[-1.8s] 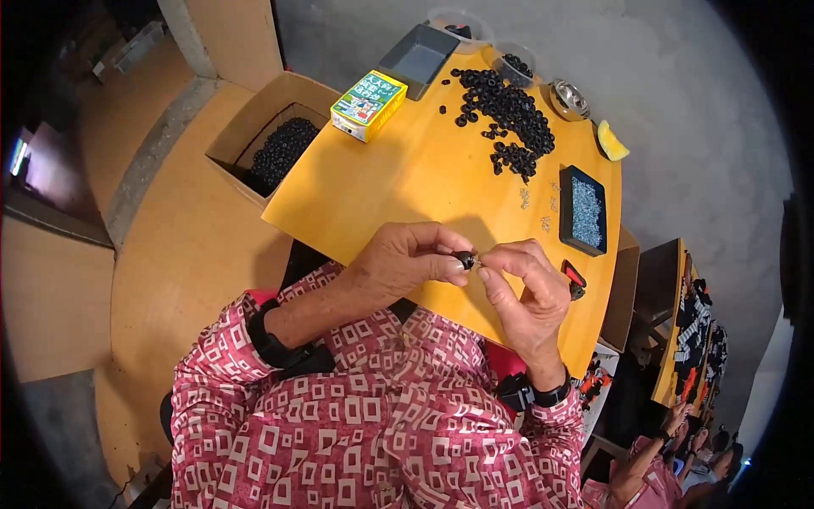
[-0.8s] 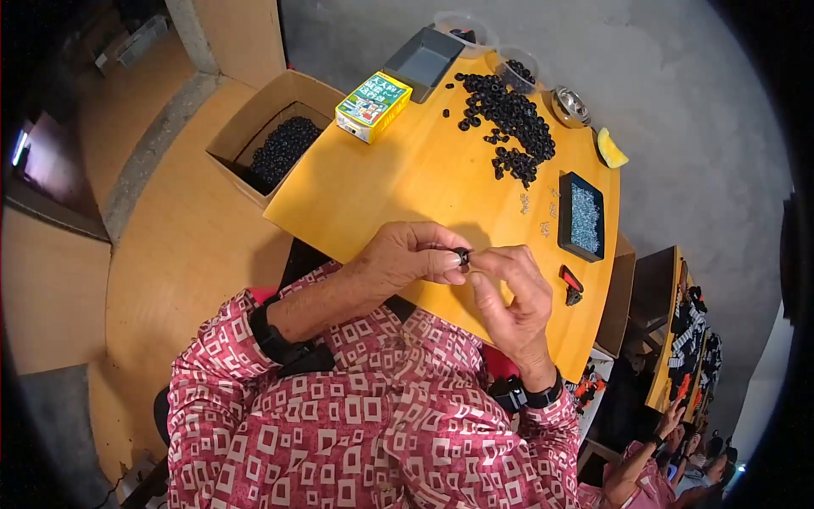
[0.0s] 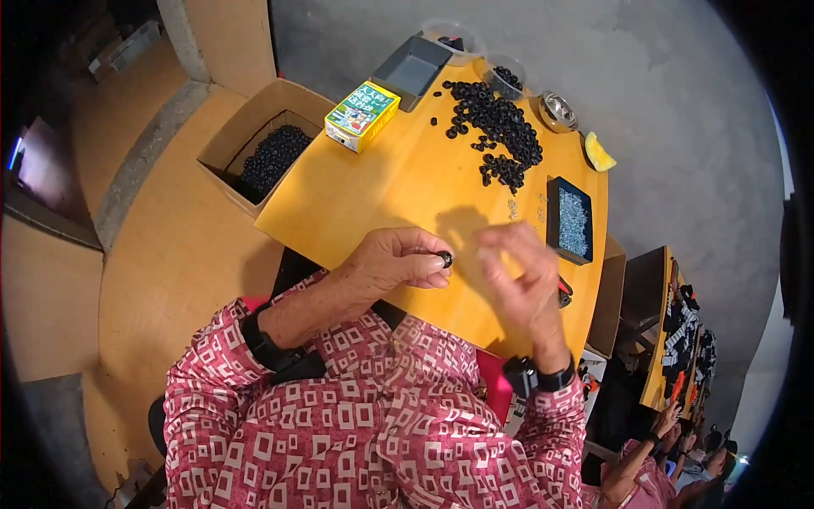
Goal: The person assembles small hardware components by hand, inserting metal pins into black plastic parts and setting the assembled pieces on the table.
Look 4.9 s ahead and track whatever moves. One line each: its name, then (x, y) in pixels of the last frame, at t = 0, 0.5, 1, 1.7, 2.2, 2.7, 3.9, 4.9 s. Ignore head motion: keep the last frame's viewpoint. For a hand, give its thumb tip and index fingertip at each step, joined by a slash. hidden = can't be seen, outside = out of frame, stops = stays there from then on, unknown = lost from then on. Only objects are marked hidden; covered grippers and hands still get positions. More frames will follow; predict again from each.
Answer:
black plastic housing: (444, 258) (442, 254) (440, 249) (437, 248) (438, 247) (435, 246) (444, 242) (458, 273)
small black plastic insert: hidden (492, 178) (494, 212) (484, 218) (489, 242) (482, 242) (452, 257) (470, 270)
right hand: (486, 253)/(487, 237) (490, 179)/(493, 171) (492, 215)/(490, 198) (488, 226)/(489, 213) (492, 250)/(492, 234) (486, 250)/(492, 240) (452, 268)/(459, 254) (476, 280)/(480, 264)

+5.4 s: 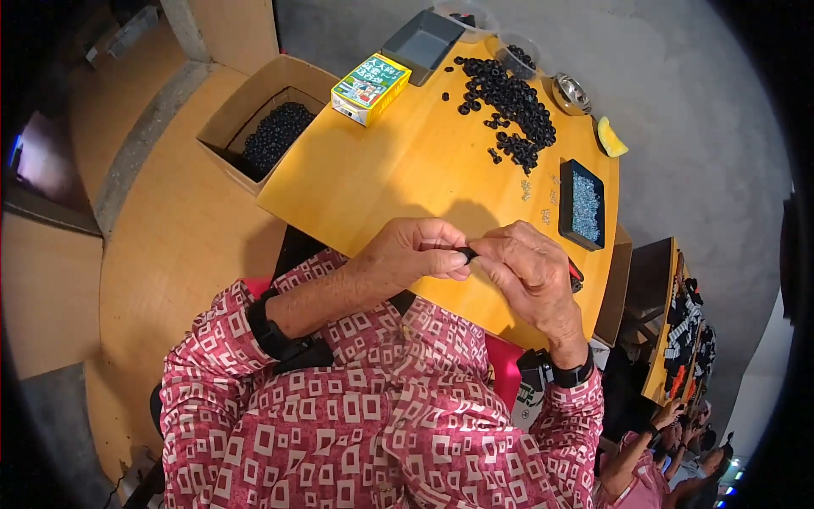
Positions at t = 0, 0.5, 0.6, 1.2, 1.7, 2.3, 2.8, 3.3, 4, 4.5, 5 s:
black plastic housing: (464, 255) (461, 253) (463, 253) (465, 239) (467, 235) (465, 245) (460, 248) (466, 254) (470, 262) stops
left hand: (460, 258)/(468, 249) (456, 260)/(466, 248) (455, 255)/(465, 247) (456, 245)/(466, 245) (457, 241)/(467, 243) (452, 245)/(461, 240) (450, 253)/(457, 247) (459, 260)/(466, 257) (460, 264)/(468, 258) stops
right hand: (481, 263)/(479, 247) (471, 269)/(469, 245) (467, 269)/(470, 242) (457, 265)/(468, 227) (454, 252)/(471, 211) (457, 255)/(472, 231) (456, 262)/(471, 238) (474, 265)/(476, 243) (474, 273)/(481, 255) (478, 269)/(483, 254) (488, 269)/(492, 253)

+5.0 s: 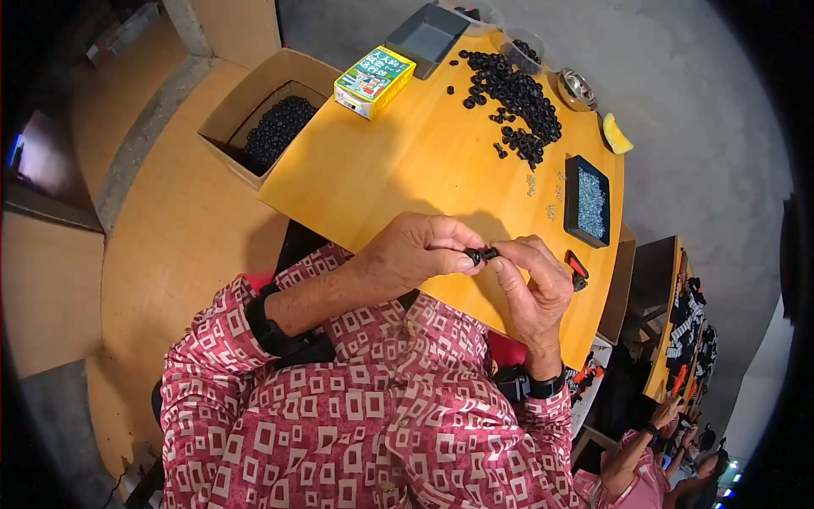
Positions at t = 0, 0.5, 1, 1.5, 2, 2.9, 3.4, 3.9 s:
black plastic housing: (473, 256) (471, 254) (475, 255) (489, 256) (518, 263) (508, 257) (503, 253) (496, 258)
small black plastic insert: (490, 253) (480, 252) (486, 254) (500, 259) (534, 264) (515, 259) (504, 261) hidden
left hand: (467, 264)/(478, 249) (464, 263)/(472, 249) (468, 263)/(477, 251) (483, 265)/(493, 253) (510, 270)/(520, 259) (499, 266)/(507, 251) (495, 258)/(502, 250) (488, 261)/(497, 252)
right hand: (492, 264)/(496, 248) (483, 263)/(489, 250) (488, 266)/(491, 251) (504, 268)/(508, 252) (538, 272)/(539, 257) (522, 267)/(526, 249) (503, 273)/(519, 245) (502, 275)/(513, 250)

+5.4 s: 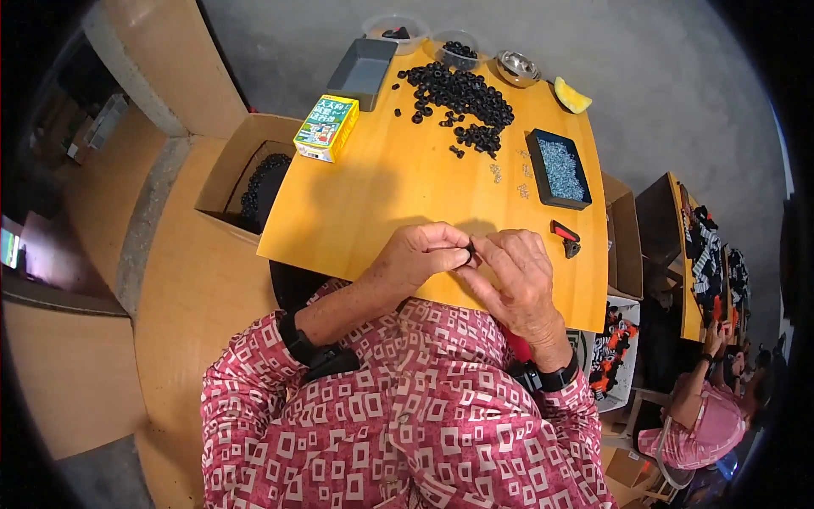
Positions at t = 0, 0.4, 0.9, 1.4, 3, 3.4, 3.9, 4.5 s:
right hand: (469, 269)/(479, 240) (466, 266)/(476, 233) (470, 260)/(479, 235) (464, 262)/(477, 226) (460, 261)/(476, 250) (463, 261)/(479, 262) (456, 260)/(477, 260) (453, 259)/(470, 252)

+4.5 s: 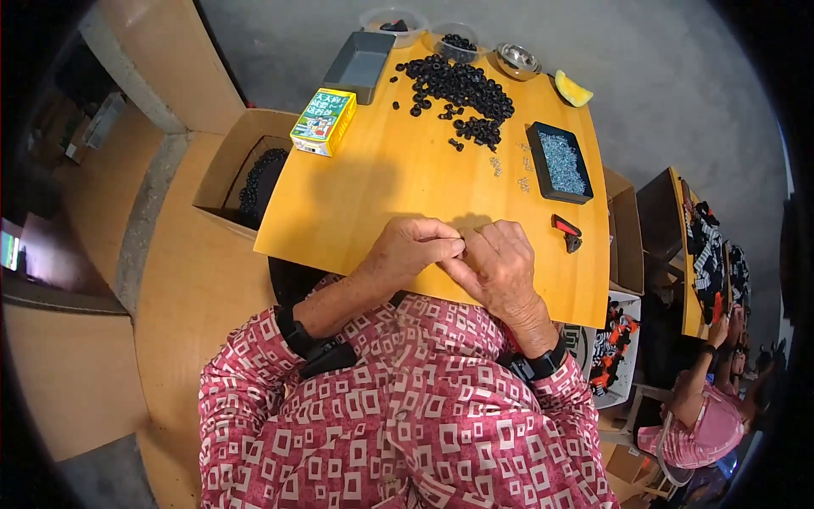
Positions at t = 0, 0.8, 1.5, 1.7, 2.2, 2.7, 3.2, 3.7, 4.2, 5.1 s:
black plastic housing: (465, 250) (463, 255) (467, 255) (466, 253) (467, 254) (471, 253) (471, 253) (470, 258) (458, 268) (432, 258)
left hand: (456, 246)/(459, 254) (459, 244)/(459, 254) (460, 259)/(463, 259) (459, 259)/(463, 256) (459, 257)/(460, 255) (464, 257)/(467, 259) (461, 259)/(464, 251) (460, 264)/(465, 240) (451, 236)/(454, 225) (440, 200)/(471, 214)
right hand: (452, 253)/(469, 246) (457, 252)/(480, 257) (458, 258)/(478, 252) (456, 256)/(478, 251) (460, 255)/(481, 258) (462, 255)/(478, 251) (458, 261)/(476, 231) (455, 268)/(472, 240) (449, 267)/(473, 259) (416, 257)/(429, 243)

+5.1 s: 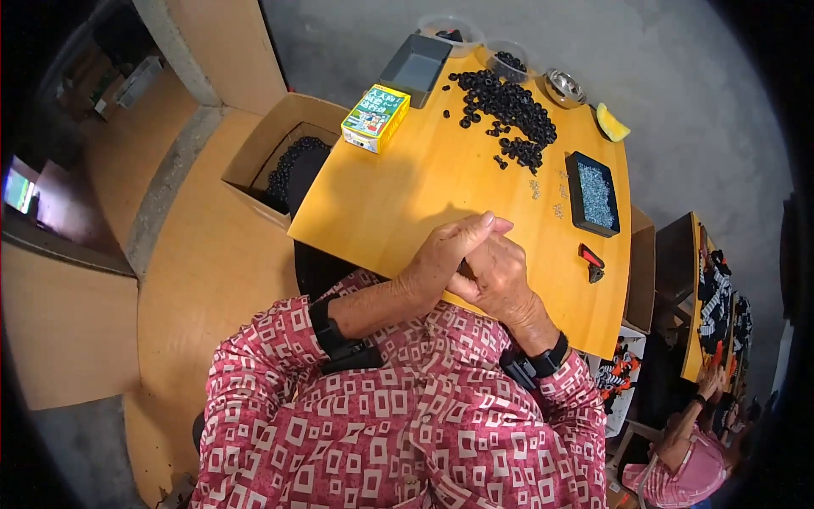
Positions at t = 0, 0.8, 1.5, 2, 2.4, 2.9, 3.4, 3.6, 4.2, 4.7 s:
black plastic housing: (464, 268) (459, 262) (455, 257) (462, 262) (537, 231) (562, 224) (555, 222) (529, 227) (484, 216) hidden
small black plastic insert: hidden hidden hidden hidden (542, 232) (569, 223) (559, 222) (535, 226) (487, 213) hidden
left hand: (483, 215)/(507, 232) (473, 250)/(468, 256) (474, 202)/(497, 220) (483, 208)/(505, 219) (471, 201)/(490, 217) (469, 206)/(485, 223) (461, 202)/(480, 220) (464, 211)/(477, 218) (474, 222)/(478, 202) (303, 132)/(301, 117)
right hand: (449, 265)/(463, 254) (464, 256)/(480, 247) (447, 258)/(460, 251) (454, 262)/(470, 260) (523, 221)/(545, 244) (551, 214)/(570, 238) (543, 214)/(562, 236) (522, 223)/(542, 236) (482, 244)/(503, 250) (493, 236)/(505, 248)

